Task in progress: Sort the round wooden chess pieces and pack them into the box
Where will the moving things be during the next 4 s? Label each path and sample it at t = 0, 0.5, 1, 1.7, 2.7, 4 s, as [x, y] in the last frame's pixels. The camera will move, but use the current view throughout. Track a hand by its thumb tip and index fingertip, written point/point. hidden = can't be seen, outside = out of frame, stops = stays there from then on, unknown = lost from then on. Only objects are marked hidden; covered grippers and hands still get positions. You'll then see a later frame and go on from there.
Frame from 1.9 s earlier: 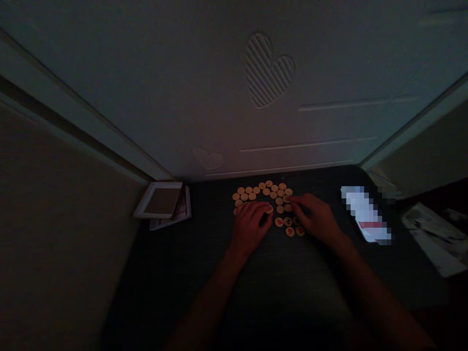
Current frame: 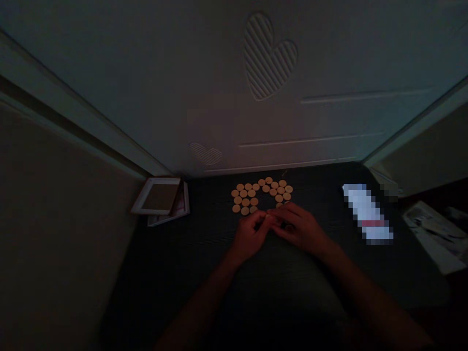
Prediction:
round wooden chess piece: [271, 216] [271, 217] [271, 218] [273, 217] [280, 231] [280, 231]
left hand: [272, 219]/[274, 223] [274, 219]/[278, 219] [273, 220]/[278, 216] [274, 221]/[271, 216] [281, 235]/[282, 232] [271, 222]/[273, 219]
right hand: [274, 227]/[268, 214] [275, 226]/[268, 212] [276, 226]/[269, 212] [288, 212]/[280, 205] stops

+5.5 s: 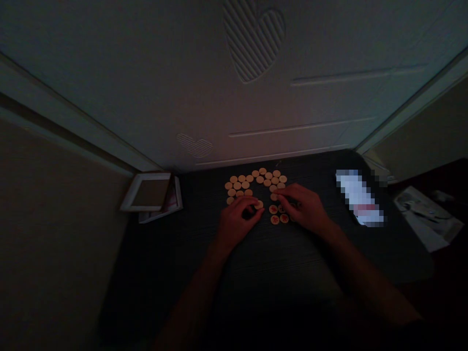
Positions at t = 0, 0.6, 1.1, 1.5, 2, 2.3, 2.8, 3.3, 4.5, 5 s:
left hand: [262, 210]/[259, 206] [269, 213]/[263, 207] [268, 209]/[262, 205] [265, 205]/[261, 202] [263, 205]/[263, 200] [263, 207]/[264, 199] [264, 208]/[267, 198] [263, 207]/[261, 202] [264, 211]/[267, 205] [265, 213]/[267, 206]
right hand: [281, 200]/[274, 196] [271, 214]/[266, 207] [272, 213]/[262, 203] [269, 214]/[261, 202] [269, 213]/[262, 204] [271, 212]/[263, 202] [271, 212]/[265, 205] [282, 201]/[275, 198] [287, 195]/[280, 192] [287, 194]/[281, 191]

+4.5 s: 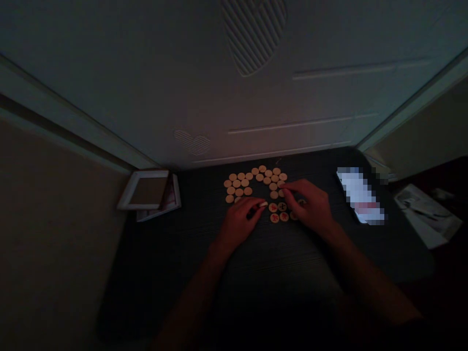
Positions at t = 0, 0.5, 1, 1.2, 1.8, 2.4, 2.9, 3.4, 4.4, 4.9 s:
round wooden chess piece: [238, 200] [238, 200] [238, 200] [238, 200] [238, 201] [239, 202] [249, 223] [268, 248] [267, 249] [271, 247]
left hand: [263, 209]/[266, 203] [264, 211]/[267, 204] [264, 212]/[266, 206] [265, 211]/[266, 207] [260, 206]/[260, 201] [246, 204]/[242, 201] [254, 227]/[251, 217] [267, 245]/[268, 238] [267, 249]/[266, 246] [266, 248]/[268, 243]
right hand: [286, 193]/[279, 190] [287, 192]/[281, 189] [286, 193]/[280, 190] [286, 193]/[279, 190] [286, 192]/[280, 190] [285, 194]/[278, 190] [285, 197]/[279, 193] [273, 253]/[267, 242] [271, 254]/[265, 241] [272, 250]/[268, 242]

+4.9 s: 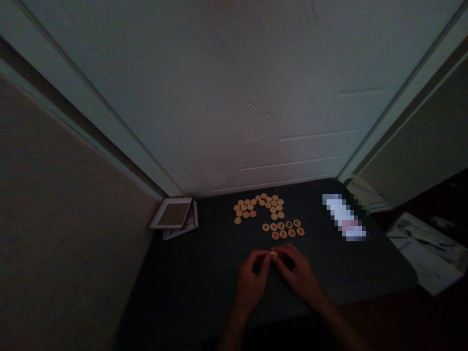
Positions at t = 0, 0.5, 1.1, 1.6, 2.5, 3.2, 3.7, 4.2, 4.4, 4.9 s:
round wooden chess piece: [273, 253] [272, 253] [273, 256] [273, 258] [265, 238] stops
left hand: [270, 257]/[271, 255] [272, 259]/[272, 253] [276, 262]/[273, 253] [275, 263]/[274, 255] [267, 243]/[266, 240] [264, 245]/[267, 238] [264, 244]/[268, 239] [265, 244]/[269, 239] [264, 243]/[267, 237] [245, 227]/[242, 220]
right hand: [274, 259]/[271, 253] [276, 257]/[269, 249] [277, 255]/[274, 254] [277, 254]/[275, 255] [289, 247]/[285, 246] [286, 249]/[281, 247] [279, 253]/[272, 251] [279, 253]/[273, 250] [281, 252]/[274, 249] [285, 249]/[280, 246]

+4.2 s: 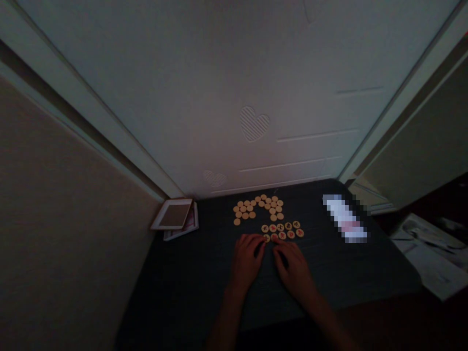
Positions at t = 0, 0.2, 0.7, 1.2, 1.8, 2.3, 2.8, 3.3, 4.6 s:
round wooden chess piece: [237, 221] [237, 221] [237, 223] [252, 230] [272, 255] [271, 253] [274, 252] [275, 250] [267, 250]
left hand: [264, 245]/[268, 240] [263, 245]/[266, 239] [244, 229]/[241, 222] [254, 234]/[252, 229] [273, 253]/[273, 249] [274, 256]/[271, 251] [275, 254]/[271, 252] [275, 259]/[272, 249] [266, 257]/[268, 250]

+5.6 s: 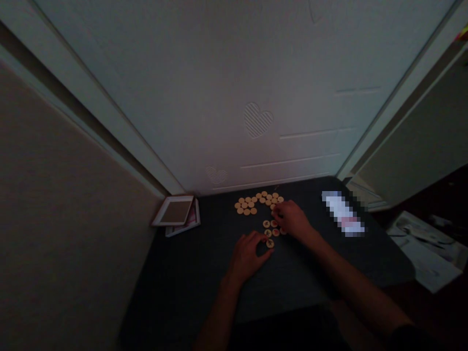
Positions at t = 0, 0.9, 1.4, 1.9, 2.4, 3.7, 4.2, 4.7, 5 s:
round wooden chess piece: [275, 214] [270, 212] [282, 243] [279, 245] [281, 239] [278, 242] stops
left hand: [271, 252]/[270, 242] [274, 252]/[270, 244] [270, 247]/[271, 246] [270, 246]/[270, 246] [267, 243]/[269, 243] stops
right hand: [275, 214]/[275, 216] [270, 214]/[269, 209] [281, 244]/[279, 241] [280, 246]/[279, 245] [283, 241]/[280, 237] [282, 240]/[281, 241] [286, 240]/[283, 238] [285, 214]/[288, 212] [277, 213]/[283, 211]

